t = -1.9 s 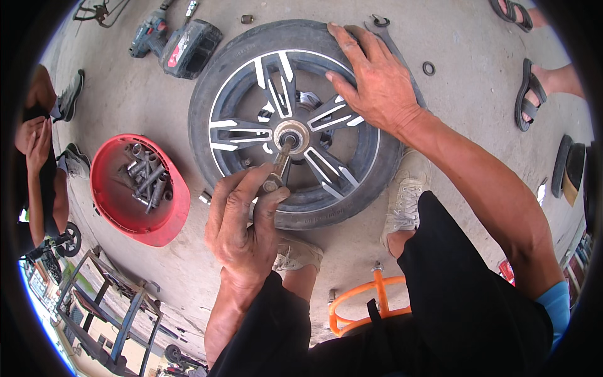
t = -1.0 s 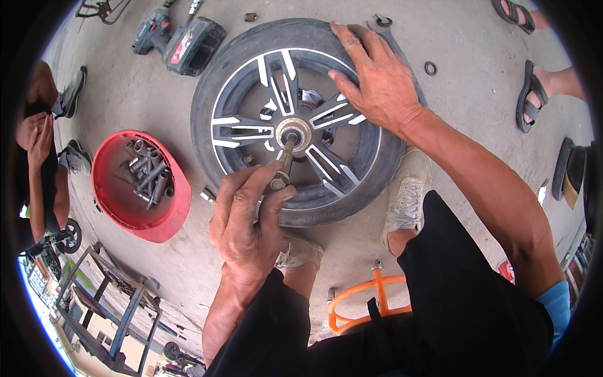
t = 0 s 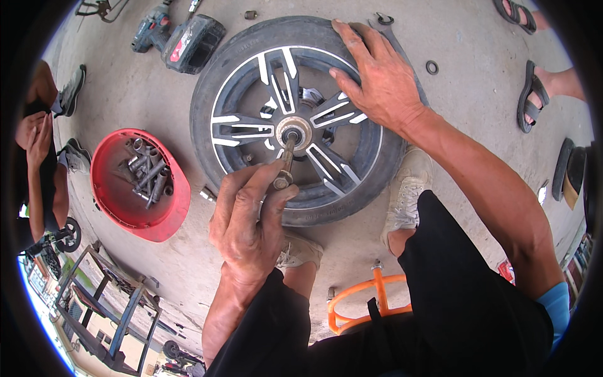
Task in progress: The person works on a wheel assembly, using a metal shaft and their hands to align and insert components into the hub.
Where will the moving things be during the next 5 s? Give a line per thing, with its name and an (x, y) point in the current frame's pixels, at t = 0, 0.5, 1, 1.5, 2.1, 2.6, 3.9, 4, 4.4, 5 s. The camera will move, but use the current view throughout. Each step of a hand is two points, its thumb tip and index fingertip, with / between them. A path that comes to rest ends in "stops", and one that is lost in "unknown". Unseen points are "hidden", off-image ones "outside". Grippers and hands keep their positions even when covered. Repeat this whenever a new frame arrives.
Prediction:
right hand: (337, 69)/(338, 23) (336, 69)/(337, 22) (337, 69)/(338, 23) (338, 69)/(339, 23) (342, 173)/(314, 147) (340, 173)/(306, 141) (345, 89)/(345, 41) stops

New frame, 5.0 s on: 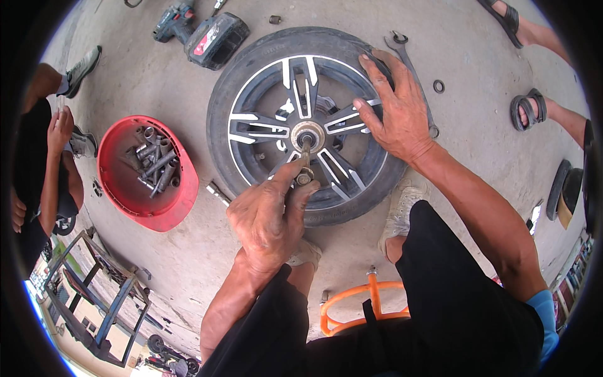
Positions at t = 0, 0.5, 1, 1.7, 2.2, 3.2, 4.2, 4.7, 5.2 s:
right hand: (358, 100)/(363, 56) (358, 101)/(364, 56) (358, 100)/(364, 55) (358, 101)/(363, 56) (339, 174)/(319, 152) (359, 113)/(357, 70) stops

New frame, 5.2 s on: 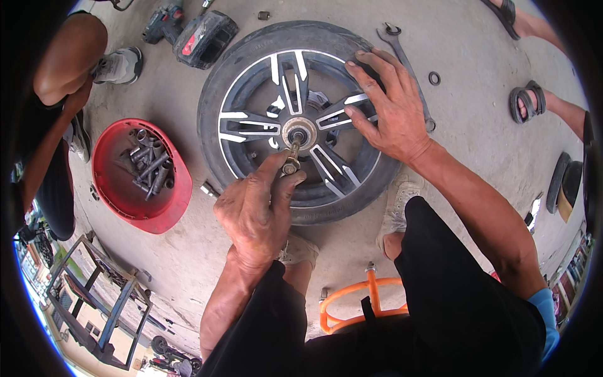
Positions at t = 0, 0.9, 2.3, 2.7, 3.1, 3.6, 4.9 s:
long metal axle bolt: (293, 155) (293, 163) (294, 165) (292, 164) (289, 161) (289, 160) (473, 146)
left hand: (301, 177)/(281, 156) (299, 191)/(282, 170) (304, 193)/(282, 169) (301, 193)/(279, 170) (296, 189)/(272, 167) (296, 189)/(275, 166) (312, 200)/(319, 173)
right hand: (352, 109)/(350, 64) (353, 110)/(351, 64) (353, 108)/(351, 64) (353, 108)/(351, 64) (353, 108)/(351, 64) (353, 109)/(351, 64) (508, 155)/(471, 125)

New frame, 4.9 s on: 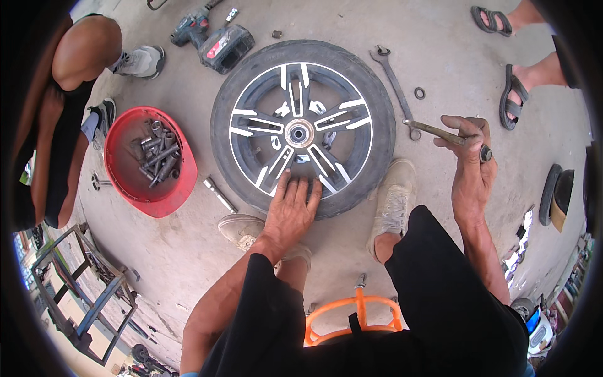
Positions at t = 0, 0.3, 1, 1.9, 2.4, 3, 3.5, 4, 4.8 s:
long metal axle bolt: (447, 136) (473, 158) (468, 139) (338, 140) (317, 140) (313, 139) (311, 141) (310, 139) (312, 135)
scooter wheel with black tire and brake disc: (302, 130) (318, 125) (297, 133) (304, 128) stops
left hand: (306, 203)/(314, 178) (334, 232)/(337, 168) (213, 209)/(235, 181) (266, 185)/(257, 171) (282, 172)/(270, 149) (289, 172)/(271, 147) stops
right hand: (477, 137)/(445, 121) (495, 142)/(476, 148) (500, 143)/(478, 140) (353, 158)/(353, 138) (332, 158)/(319, 133) (328, 158)/(311, 133) (335, 165)/(311, 135) (326, 155)/(311, 131) (322, 148)/(312, 128)

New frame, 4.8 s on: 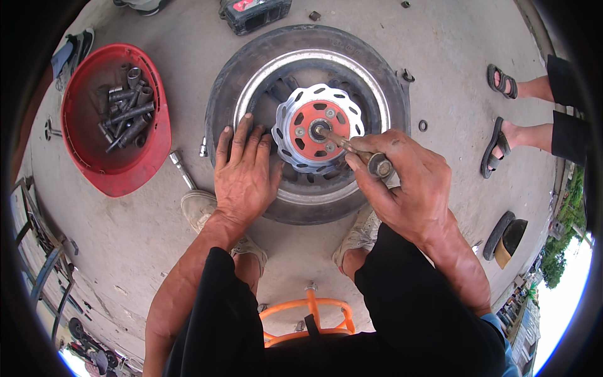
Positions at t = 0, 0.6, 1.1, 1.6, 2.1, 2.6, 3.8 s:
long metal axle bolt: (350, 147) (345, 150) (348, 149) (348, 145) (349, 145) (349, 147) (226, 138)
left hand: (277, 165)/(266, 135) (277, 165)/(266, 135) (276, 164)/(266, 135) (277, 164)/(266, 136) (276, 165)/(265, 135) (276, 164)/(266, 136) (200, 171)/(194, 152)
right hand: (352, 163)/(357, 141) (352, 171)/(356, 148) (349, 165)/(355, 144) (351, 162)/(357, 140) (352, 163)/(356, 143) (352, 162)/(356, 143) (380, 161)/(410, 107)

